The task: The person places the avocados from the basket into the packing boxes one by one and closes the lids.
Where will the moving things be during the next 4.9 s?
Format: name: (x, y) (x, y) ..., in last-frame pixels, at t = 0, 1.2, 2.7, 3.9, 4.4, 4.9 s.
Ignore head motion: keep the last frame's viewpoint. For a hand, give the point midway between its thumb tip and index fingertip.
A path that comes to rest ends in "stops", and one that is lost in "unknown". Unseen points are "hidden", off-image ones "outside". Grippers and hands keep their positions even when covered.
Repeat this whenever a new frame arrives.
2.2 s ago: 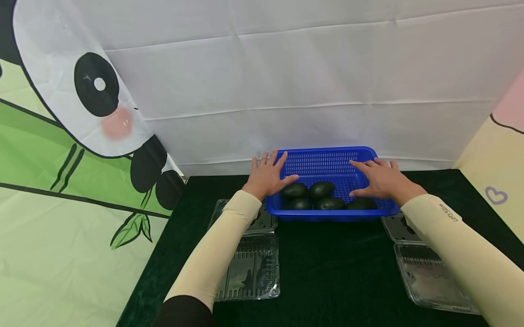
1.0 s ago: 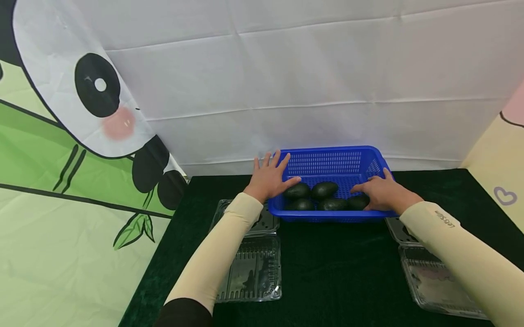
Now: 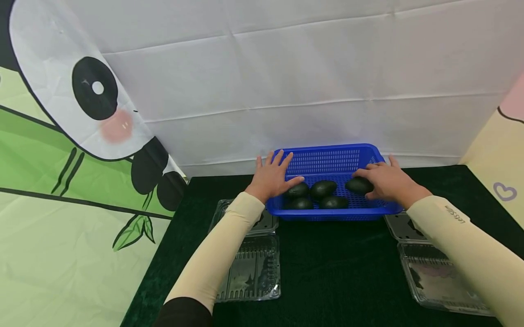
dark green avocado: (359, 185) (364, 192) (400, 209) (419, 237) (420, 247) (422, 253)
right hand: (350, 186) (355, 192) (392, 211) (412, 242) (412, 253) (414, 258)

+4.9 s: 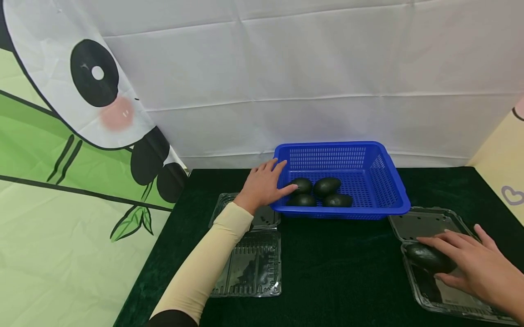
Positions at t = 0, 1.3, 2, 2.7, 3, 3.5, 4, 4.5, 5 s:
dark green avocado: (429, 258) (430, 269) (430, 281) stops
right hand: (418, 261) (423, 270) (421, 258) (404, 226) (391, 211) (371, 196) (353, 190) (338, 190) (330, 193)

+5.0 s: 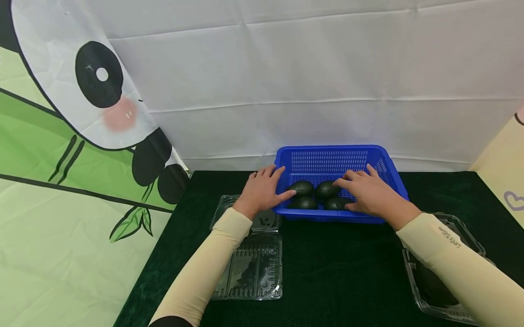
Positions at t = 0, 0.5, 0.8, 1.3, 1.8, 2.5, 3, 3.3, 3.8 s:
right hand: (331, 196) (327, 196) (325, 196) (323, 198) (323, 199) (321, 200) (324, 197) (325, 197) (329, 202)

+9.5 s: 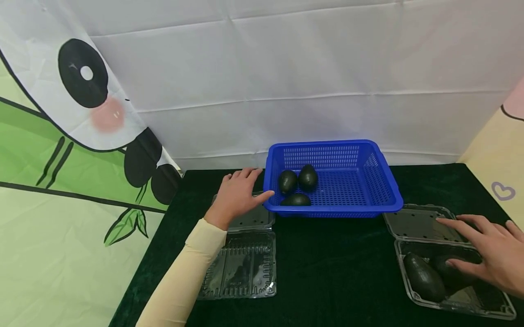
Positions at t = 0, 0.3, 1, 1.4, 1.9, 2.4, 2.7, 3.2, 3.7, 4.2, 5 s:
left hand: (260, 181) (268, 180) (289, 184) (295, 185) (298, 187) stops
right hand: (435, 241) (436, 242) (434, 242) (434, 244) (435, 245) (428, 240) (427, 241) (425, 238) (402, 214) (364, 191) (315, 187)

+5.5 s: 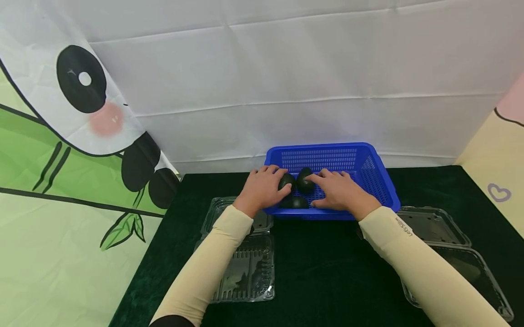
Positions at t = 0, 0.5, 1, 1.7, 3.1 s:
right hand: (300, 190) (290, 190) (285, 193) (286, 197) unknown

